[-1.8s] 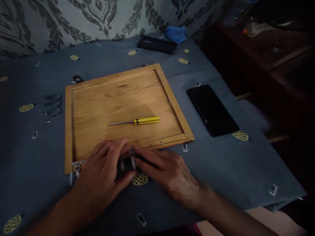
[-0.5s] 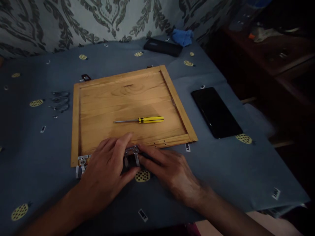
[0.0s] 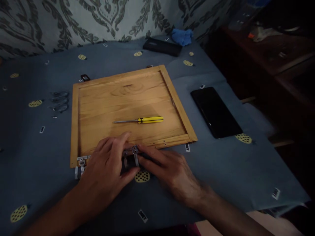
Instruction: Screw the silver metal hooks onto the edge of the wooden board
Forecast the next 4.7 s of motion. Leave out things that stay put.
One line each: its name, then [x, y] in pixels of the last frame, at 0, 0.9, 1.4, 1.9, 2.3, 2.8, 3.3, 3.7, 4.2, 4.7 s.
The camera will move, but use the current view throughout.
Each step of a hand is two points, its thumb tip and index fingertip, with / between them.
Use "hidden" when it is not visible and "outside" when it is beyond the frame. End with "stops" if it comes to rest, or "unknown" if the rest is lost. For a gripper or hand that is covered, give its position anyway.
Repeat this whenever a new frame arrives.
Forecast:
right hand: [148, 162]/[137, 158] [159, 156]/[150, 163] [157, 155]/[150, 163] [161, 154]/[150, 163] [162, 154]/[151, 163] [150, 159]/[139, 152] [151, 159]/[137, 153] [151, 157]/[137, 153] [151, 159]/[137, 153] [164, 152]/[148, 149]

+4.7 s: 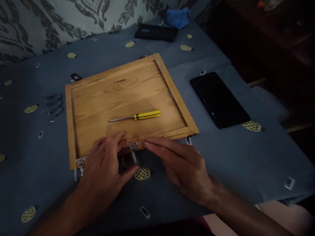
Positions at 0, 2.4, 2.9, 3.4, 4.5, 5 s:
small silver screw: hidden hidden hidden hidden [122, 128] [133, 135]
left hand: [130, 159]/[127, 134] [135, 162]/[135, 135] [135, 163]/[135, 135] [128, 166]/[135, 140] [132, 160]/[126, 140] [130, 159]/[127, 138]
right hand: [161, 149]/[143, 147] [43, 128]/[46, 118] [50, 128]/[53, 119] [47, 124]/[52, 116] [112, 139]/[116, 128] [126, 140]/[134, 137]

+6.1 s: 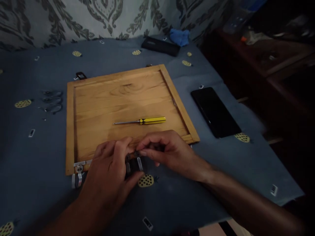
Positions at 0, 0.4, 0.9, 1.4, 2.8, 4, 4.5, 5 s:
yellow and black screwdriver: [143, 121] [143, 121] [143, 121] [143, 121] hidden [154, 174] [154, 180] [153, 181]
left hand: [133, 165]/[134, 141] [136, 166]/[134, 145] [136, 167]/[134, 155] [135, 167]/[134, 158] [136, 167]/[133, 145] [138, 168]/[131, 142] stops
right hand: [138, 151]/[136, 153] [132, 154]/[134, 152] [132, 157]/[134, 154] [130, 161]/[137, 150] unknown

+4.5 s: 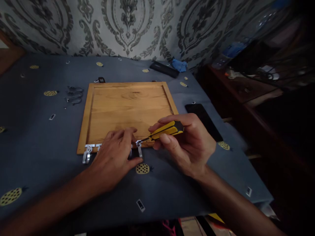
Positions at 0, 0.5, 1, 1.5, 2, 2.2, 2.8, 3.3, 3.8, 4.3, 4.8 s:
yellow and black screwdriver: [159, 133] [159, 131] [156, 129] [155, 130] [156, 132] [152, 129] [160, 128] [154, 131] [162, 129] [153, 127] [152, 127]
right hand: [156, 136]/[156, 123] [158, 133]/[159, 126] [155, 131]/[149, 118] [153, 135]/[149, 121] [151, 139]/[150, 125] [143, 137]/[144, 124] [156, 130]/[155, 122] [148, 136]/[148, 126] [157, 130]/[158, 123] [142, 135]/[151, 125] [146, 134]/[143, 121]

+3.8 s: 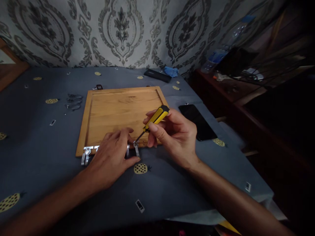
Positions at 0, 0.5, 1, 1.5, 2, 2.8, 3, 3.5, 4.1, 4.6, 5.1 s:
yellow and black screwdriver: [152, 123] [145, 123] [144, 122] [147, 122] [155, 120] [145, 123] [144, 123] [142, 125] [154, 119] [151, 123] [144, 125]
right hand: [147, 123]/[149, 119] [135, 129]/[144, 121] [138, 127]/[136, 118] [143, 122]/[143, 116] [151, 120]/[152, 117] [135, 129]/[144, 122] [135, 127]/[138, 114] [131, 130]/[136, 119] [146, 122]/[152, 117] [141, 127]/[148, 122] [137, 133]/[142, 126]

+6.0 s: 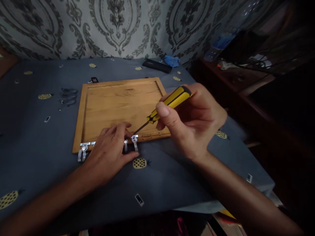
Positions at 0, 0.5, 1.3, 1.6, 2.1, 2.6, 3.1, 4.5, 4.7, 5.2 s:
yellow and black screwdriver: [161, 110] [150, 116] [153, 118] [151, 118] [150, 119] [145, 119] [148, 124] [149, 120] [149, 120] [157, 116]
right hand: [145, 111]/[163, 115] [139, 118]/[156, 121] [140, 121]/[157, 122] [138, 122]/[153, 121] [139, 125]/[150, 123] [135, 123]/[142, 123] [139, 124]/[155, 129] [139, 119]/[152, 128] [139, 120]/[153, 129] [147, 115]/[161, 124]

